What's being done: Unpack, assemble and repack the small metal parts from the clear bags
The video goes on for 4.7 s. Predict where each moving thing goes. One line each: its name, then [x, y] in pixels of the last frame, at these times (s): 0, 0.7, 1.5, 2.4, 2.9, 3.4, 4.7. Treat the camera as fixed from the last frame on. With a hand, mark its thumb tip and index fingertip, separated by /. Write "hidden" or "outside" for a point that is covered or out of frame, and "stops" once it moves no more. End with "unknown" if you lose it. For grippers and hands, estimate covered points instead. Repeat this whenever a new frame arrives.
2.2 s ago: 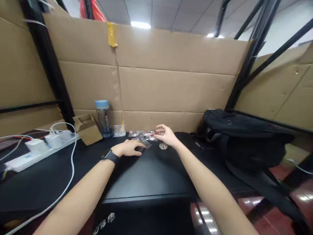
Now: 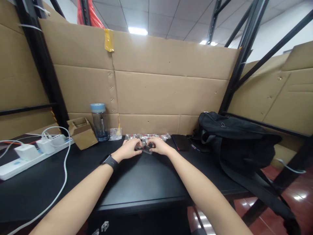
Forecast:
small clear plastic bag: [146, 148] [145, 143] [143, 143] [135, 139] stops
round silver metal disc: [159, 149] [159, 149] hidden [159, 145] [158, 141] [146, 138] [144, 138]
small red pin: hidden hidden hidden [122, 150] [131, 145] [142, 139] hidden
left hand: [141, 151]/[140, 147] [142, 147]/[141, 143] [140, 150]/[140, 148] [122, 152]/[123, 150] [130, 143]/[130, 144] [145, 140]/[144, 138] [143, 139]/[144, 140]
right hand: [151, 150]/[148, 147] [148, 147]/[150, 143] [147, 147]/[145, 148] [159, 153]/[156, 148] [157, 149]/[153, 141] [145, 144]/[146, 135] [144, 140]/[145, 142]

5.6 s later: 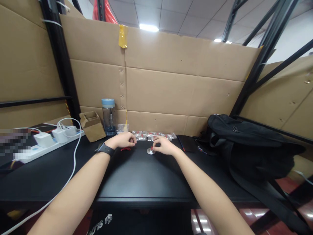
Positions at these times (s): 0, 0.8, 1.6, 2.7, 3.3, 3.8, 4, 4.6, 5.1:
round silver metal disc: [151, 151] [150, 151] [150, 151] [150, 151] [150, 151] [150, 151] [150, 151] [150, 151] [143, 156]
round silver metal disc: hidden [164, 148] [164, 147] [153, 136] [151, 136] [151, 143] [149, 144] [150, 150] [151, 151]
small red pin: [152, 148] [151, 147] [151, 147] [151, 147] [151, 147] [151, 147] [151, 147] [151, 147] [143, 153]
small red pin: hidden [136, 139] [147, 138] [149, 137] [150, 136] [151, 142] [151, 143] [151, 146] [152, 149]
left hand: [134, 145]/[135, 145] [135, 139]/[136, 140] [149, 139]/[148, 141] [149, 136]/[149, 137] [148, 134]/[149, 135] [150, 147]/[150, 147] [146, 144]/[145, 146] [128, 141]/[129, 139] [144, 155]/[143, 156]
right hand: [153, 149]/[153, 149] [165, 151]/[161, 145] [165, 152]/[161, 146] [150, 140]/[152, 133] [152, 138]/[152, 140] [151, 144]/[152, 145] [150, 145]/[150, 147] [149, 148]/[146, 146] [153, 149]/[150, 151]

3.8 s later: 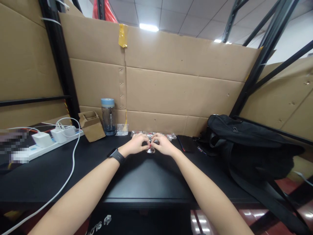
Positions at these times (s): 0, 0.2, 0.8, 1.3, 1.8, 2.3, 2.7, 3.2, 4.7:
small clear plastic bag: [122, 130] [122, 130] [125, 131] [122, 133] [122, 133] [122, 133] [122, 133] [122, 133] [135, 131]
round silver metal disc: [151, 151] [151, 151] [151, 151] [143, 156] [146, 141] [148, 134] [149, 134] [150, 136] hidden
round silver metal disc: [151, 143] [149, 144] [150, 150] [151, 151] [152, 141] [152, 134] [152, 134] [152, 136] [164, 133]
small red pin: [151, 148] [151, 148] [151, 148] [143, 153] [145, 142] [147, 133] [147, 133] hidden hidden
small red pin: [151, 142] [151, 143] [151, 146] [152, 149] [153, 141] [154, 134] [153, 134] hidden hidden
left hand: [150, 147]/[150, 147] [146, 144]/[145, 146] [128, 141]/[129, 138] [144, 155]/[143, 156] [144, 139]/[144, 141] [147, 131]/[147, 133] [148, 132]/[148, 133] [149, 134]/[148, 135] [137, 132]/[135, 134]
right hand: [151, 144]/[152, 145] [150, 146]/[150, 147] [149, 148]/[146, 146] [153, 149]/[150, 151] [155, 140]/[154, 141] [155, 133]/[155, 134] [153, 133]/[153, 135] [152, 134]/[154, 136] [162, 130]/[163, 126]

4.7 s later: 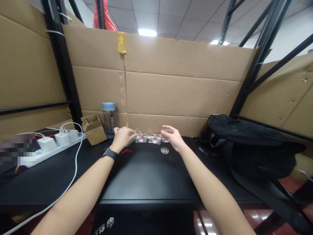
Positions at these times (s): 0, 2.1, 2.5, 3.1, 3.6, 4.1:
small clear plastic bag: [136, 133] [152, 149] [154, 152] [152, 149] [152, 147] [152, 145]
round silver metal disc: [164, 134] [158, 152] [157, 149] hidden hidden hidden
left hand: [138, 134]/[136, 136] [148, 156]/[157, 158] [146, 156]/[157, 158] [144, 153]/[151, 154] [147, 148]/[146, 150] [146, 146]/[145, 150]
right hand: [161, 131]/[162, 127] [161, 157]/[159, 153] [157, 153]/[157, 148] [153, 151]/[153, 146] [156, 150]/[157, 150] [157, 147]/[156, 138]

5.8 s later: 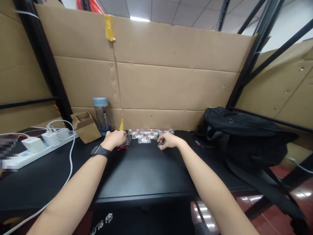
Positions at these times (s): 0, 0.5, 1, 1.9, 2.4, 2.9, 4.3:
round silver metal disc: [161, 144] [162, 143] [157, 135] [150, 133] [150, 132] [148, 132] [150, 152]
small red pin: hidden [123, 139] [131, 137] [147, 134] [147, 132] [146, 132] [151, 148]
left hand: [125, 137]/[126, 138] [120, 144]/[123, 143] [140, 142]/[141, 143] [146, 134]/[146, 135] [147, 133]/[148, 132] [145, 132]/[146, 132] [120, 152]/[121, 148]
right hand: [161, 151]/[158, 143] [163, 149]/[158, 143] [156, 141]/[153, 134] [148, 140]/[149, 130] [149, 137]/[151, 128] [148, 138]/[150, 128] [154, 147]/[154, 148]

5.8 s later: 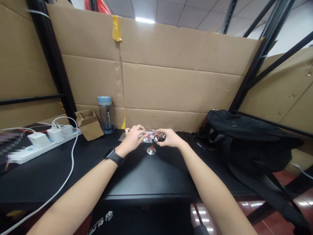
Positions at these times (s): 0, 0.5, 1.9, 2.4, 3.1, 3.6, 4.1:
round silver metal disc: [151, 151] [151, 151] [151, 151] [151, 151] [147, 140] [142, 134] [146, 135]
round silver metal disc: [159, 136] [151, 133] [152, 134] [160, 150] [160, 149] [167, 118] [150, 135]
small red pin: [147, 135] [148, 132] [151, 134] hidden hidden [168, 118] [152, 134]
left hand: [147, 135]/[147, 137] [147, 132]/[148, 133] [149, 135]/[149, 135] [151, 148]/[151, 151] [146, 139]/[148, 139] [143, 134]/[143, 135] [146, 133]/[146, 135]
right hand: [159, 144]/[154, 135] [150, 140]/[151, 127] [154, 135]/[154, 138] [161, 148]/[160, 146] [163, 147]/[162, 148] [169, 119]/[168, 121] [149, 133]/[152, 135]

